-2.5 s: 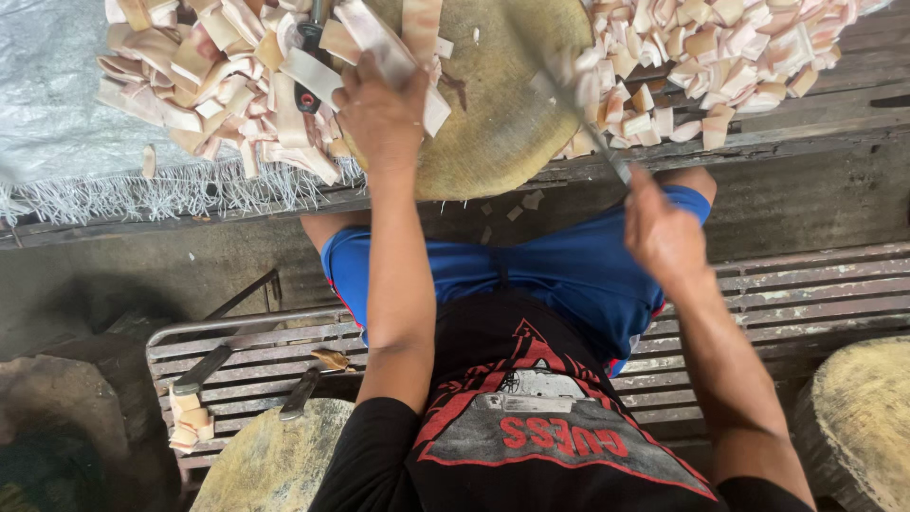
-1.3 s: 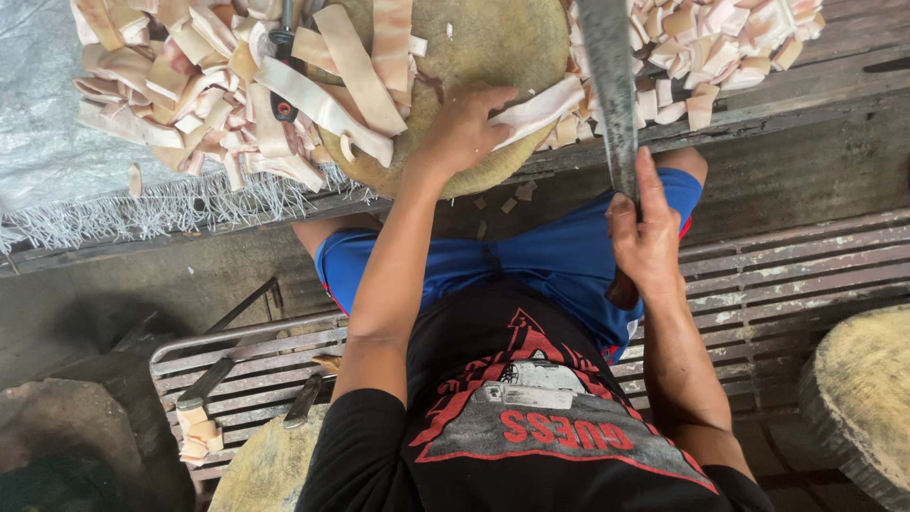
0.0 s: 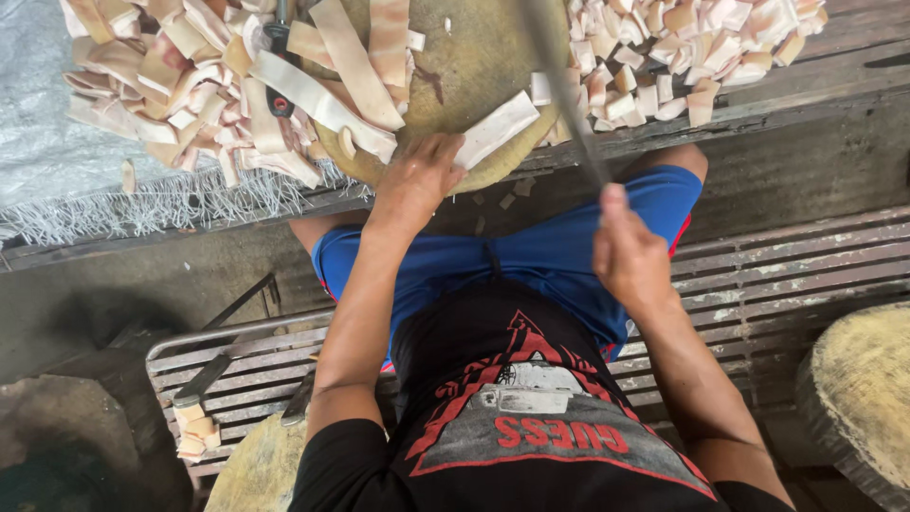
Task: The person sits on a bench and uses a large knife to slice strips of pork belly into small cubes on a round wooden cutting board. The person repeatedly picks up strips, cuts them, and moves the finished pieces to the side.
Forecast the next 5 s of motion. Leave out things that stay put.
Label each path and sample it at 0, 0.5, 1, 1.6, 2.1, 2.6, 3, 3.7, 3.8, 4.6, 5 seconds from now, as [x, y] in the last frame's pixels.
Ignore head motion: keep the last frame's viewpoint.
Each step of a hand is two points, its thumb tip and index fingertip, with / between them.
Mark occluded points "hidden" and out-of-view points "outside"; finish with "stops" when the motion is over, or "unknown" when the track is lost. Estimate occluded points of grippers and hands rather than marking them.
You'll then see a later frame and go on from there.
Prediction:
large long-bladed knife: [576, 121] [528, 125] [527, 141] [529, 137] [601, 70] [645, 106] [590, 123] [578, 103] [625, 116] [587, 125] [548, 119]
pale pork belly strip: [498, 129] [495, 127] [492, 133] [476, 142] hidden hidden hidden hidden hidden hidden hidden
long pork belly strip: [355, 64] [355, 64] [355, 64] [355, 64] [353, 55] [399, 33] [510, 129] [504, 124] [508, 128] [489, 140] [485, 138]
left hand: [460, 175]/[458, 139] [470, 166]/[466, 143] [475, 159]/[473, 142] [465, 157]/[458, 156] [408, 118]/[342, 69] [410, 71]/[404, 24] [451, 159]/[463, 149] [466, 175]/[459, 154] stops
right hand: [605, 224]/[614, 178] [585, 238]/[580, 185] [585, 238]/[578, 191] [586, 246]/[586, 205] [634, 156]/[634, 117] [649, 169]/[668, 116] [614, 205]/[627, 159] [616, 216]/[625, 171] [634, 220]/[650, 180] [620, 229]/[630, 190] [604, 230]/[606, 188]

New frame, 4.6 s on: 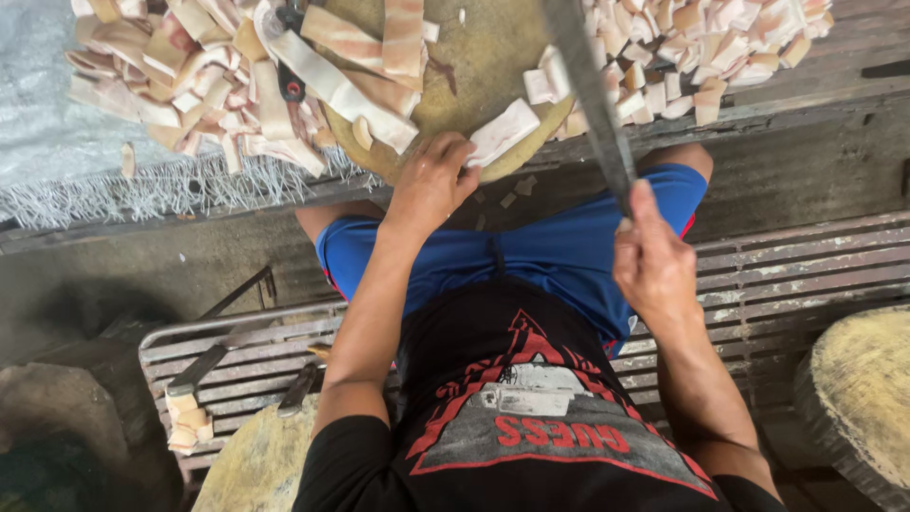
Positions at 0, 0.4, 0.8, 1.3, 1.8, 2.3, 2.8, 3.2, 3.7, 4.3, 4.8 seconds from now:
large long-bladed knife: [600, 121] [560, 114] [548, 119] [551, 124] [533, 139] [595, 64] [647, 102] [634, 117] [625, 126] [547, 136] [529, 138]
long pork belly strip: [500, 134] [496, 131] [493, 133] [491, 139] [480, 144] hidden hidden hidden hidden hidden hidden
wide pinkish pork belly strip: [402, 38] [402, 38] [402, 38] [402, 38] [402, 38] [401, 17] [483, 31] [522, 126] [509, 136] [506, 131] [500, 131]
left hand: [473, 167]/[471, 147] [478, 166]/[473, 150] [479, 163]/[473, 147] [484, 158]/[479, 142] [479, 162]/[468, 149] [419, 52]/[390, 38] [476, 82]/[471, 43] [477, 162]/[491, 135] [466, 174]/[475, 157] [465, 165]/[482, 148] [468, 155]/[483, 142]
right hand: [629, 226]/[643, 186] [613, 227]/[617, 184] [605, 235]/[605, 189] [605, 232]/[608, 191] [590, 242]/[589, 201] [632, 149]/[630, 110] [651, 168]/[667, 118] [648, 215]/[668, 175] [635, 222]/[653, 183] [597, 231]/[599, 187] [588, 236]/[581, 194]

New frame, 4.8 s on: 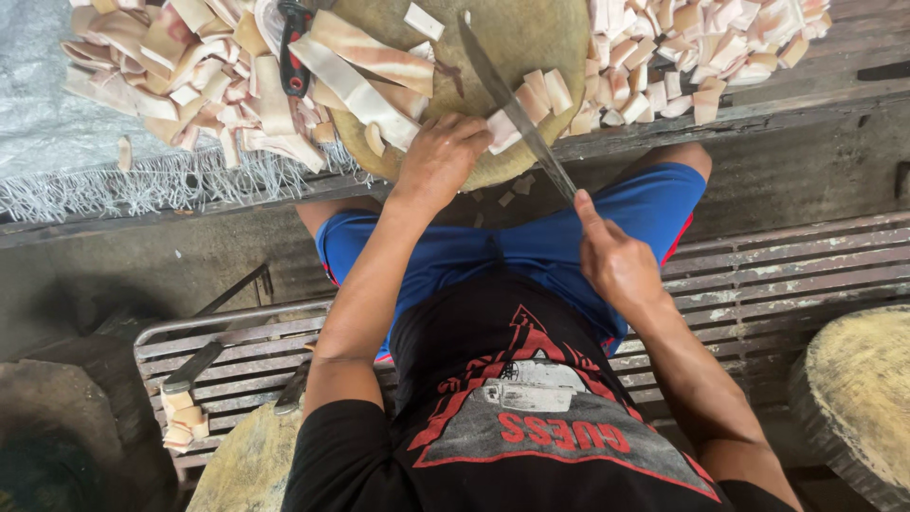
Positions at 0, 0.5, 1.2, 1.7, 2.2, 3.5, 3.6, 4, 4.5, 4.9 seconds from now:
large long-bladed knife: [532, 137] [531, 140] [654, 57] [636, 110] [602, 121] [588, 129] [537, 131] [529, 142] [529, 142] [514, 178]
pink-streaked pork belly strip: [371, 54] [371, 54] [393, 59] [534, 90] [530, 121] [515, 125] [513, 126] [510, 126] [496, 123] [496, 123]
long white pork fat strip: [358, 95] [358, 95] [358, 95] [358, 95] [358, 95] [358, 95] [358, 95] [358, 95] [358, 95] [329, 90]
left hand: [471, 153]/[486, 141] [448, 131]/[461, 108] [384, 67]/[369, 49] [521, 135]/[536, 82] [508, 163]/[505, 130] [492, 161]/[492, 142] [493, 160]/[492, 143] [499, 157]/[497, 144] [490, 155]/[477, 135] [389, 110]/[314, 75]
right hand: [590, 236]/[584, 194] [585, 239]/[585, 195] [667, 136]/[679, 87] [639, 190]/[663, 139] [624, 228]/[635, 181] [605, 231]/[613, 185] [599, 237]/[596, 188] [590, 232]/[591, 185] [588, 239]/[583, 197] [592, 257]/[586, 222]

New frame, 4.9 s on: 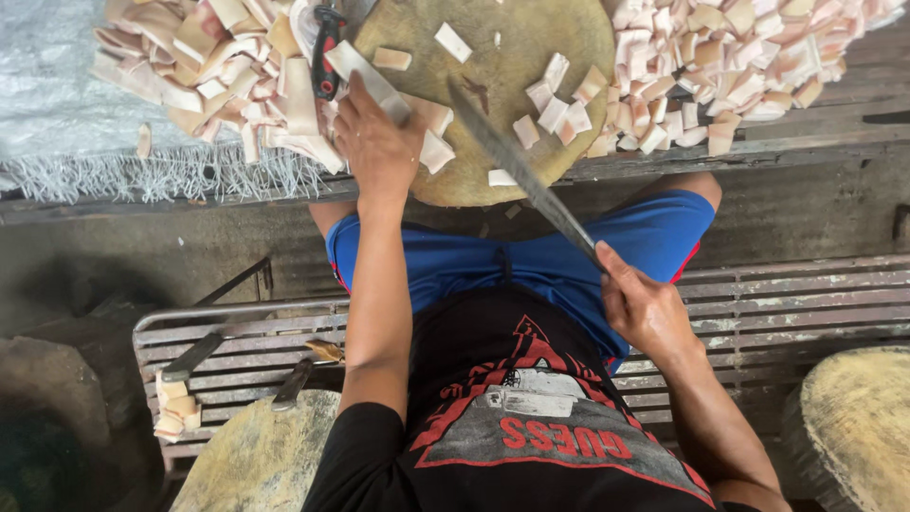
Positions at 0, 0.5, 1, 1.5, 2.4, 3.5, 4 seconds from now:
large long-bladed knife: [537, 192] [661, 79] [660, 127] [659, 138] [625, 147] [591, 141] [588, 153]
long white pork fat strip: [384, 97] [440, 85] [561, 129] [548, 136] [541, 144] [526, 148] [510, 152]
left hand: [419, 117]/[350, 78] [442, 80]/[414, 27] [542, 167]/[523, 115] [498, 178]/[500, 137] [507, 175]/[514, 139] [503, 180]/[499, 149] [494, 184]/[482, 150]
right hand: [609, 275]/[606, 241] [676, 159]/[689, 116] [668, 222]/[688, 185] [663, 242]/[686, 204] [636, 253]/[654, 212] [623, 255]/[631, 217] [617, 266]/[627, 227]

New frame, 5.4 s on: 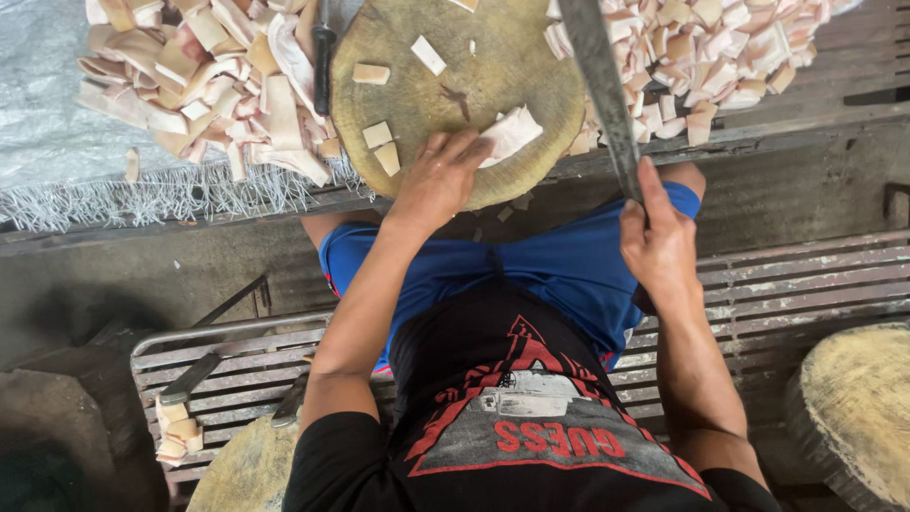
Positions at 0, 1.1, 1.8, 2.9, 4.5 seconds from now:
large long-bladed knife: [613, 114] [581, 140] [513, 162] [676, 21] [526, 30]
short tan pork belly strip: [508, 135] [492, 154] [479, 162] hidden hidden
left hand: [469, 172]/[488, 148] [451, 198]/[466, 175] [450, 191]/[466, 167] [491, 185]/[477, 178] [228, 95]/[174, 69]
right hand: [638, 208]/[652, 165] [612, 250]/[626, 211] [583, 258]/[574, 217] [685, 92]/[694, 46] [170, 10]/[217, 5]

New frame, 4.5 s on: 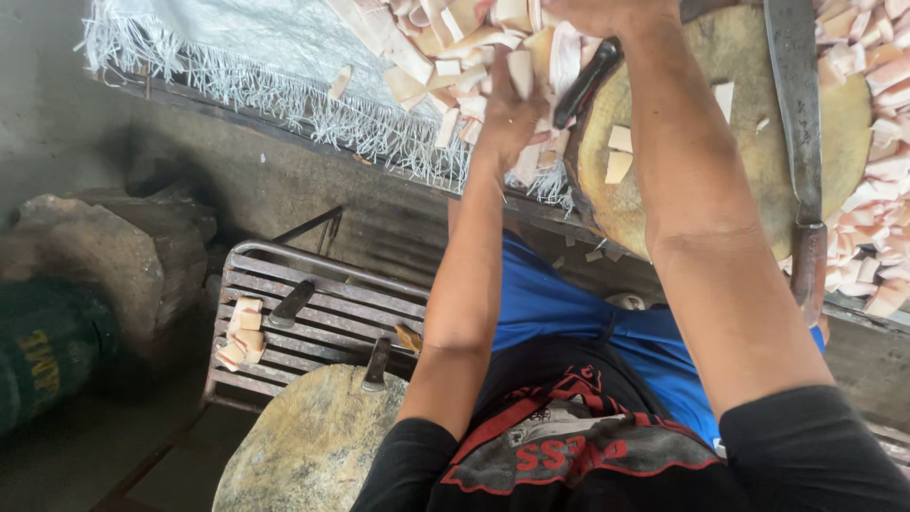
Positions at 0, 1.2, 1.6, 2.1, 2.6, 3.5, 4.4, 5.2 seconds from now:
large long-bladed knife: [802, 142] [802, 142] [858, 178] [842, 153] [757, 281] [835, 277] [789, 256] [829, 296]
bunch of pork belly strips: [547, 50] [737, 138] [808, 169] [765, 166] stops
thick white pork belly strip: hidden hidden hidden [876, 161] [826, 215] [820, 260] [843, 267] [819, 269]
left hand: [541, 104]/[495, 51] [716, 152]/[741, 75] [762, 160]/[786, 125] [879, 157]/[887, 123] [811, 206]/[791, 179] [784, 262]/[802, 233] [794, 276]/[832, 250] [765, 277]/[796, 243]
right hand: [548, 5]/[580, 15] [757, 119]/[760, 105] outside outside [885, 402]/[901, 398] [894, 397]/outside [873, 413]/outside [881, 423]/outside

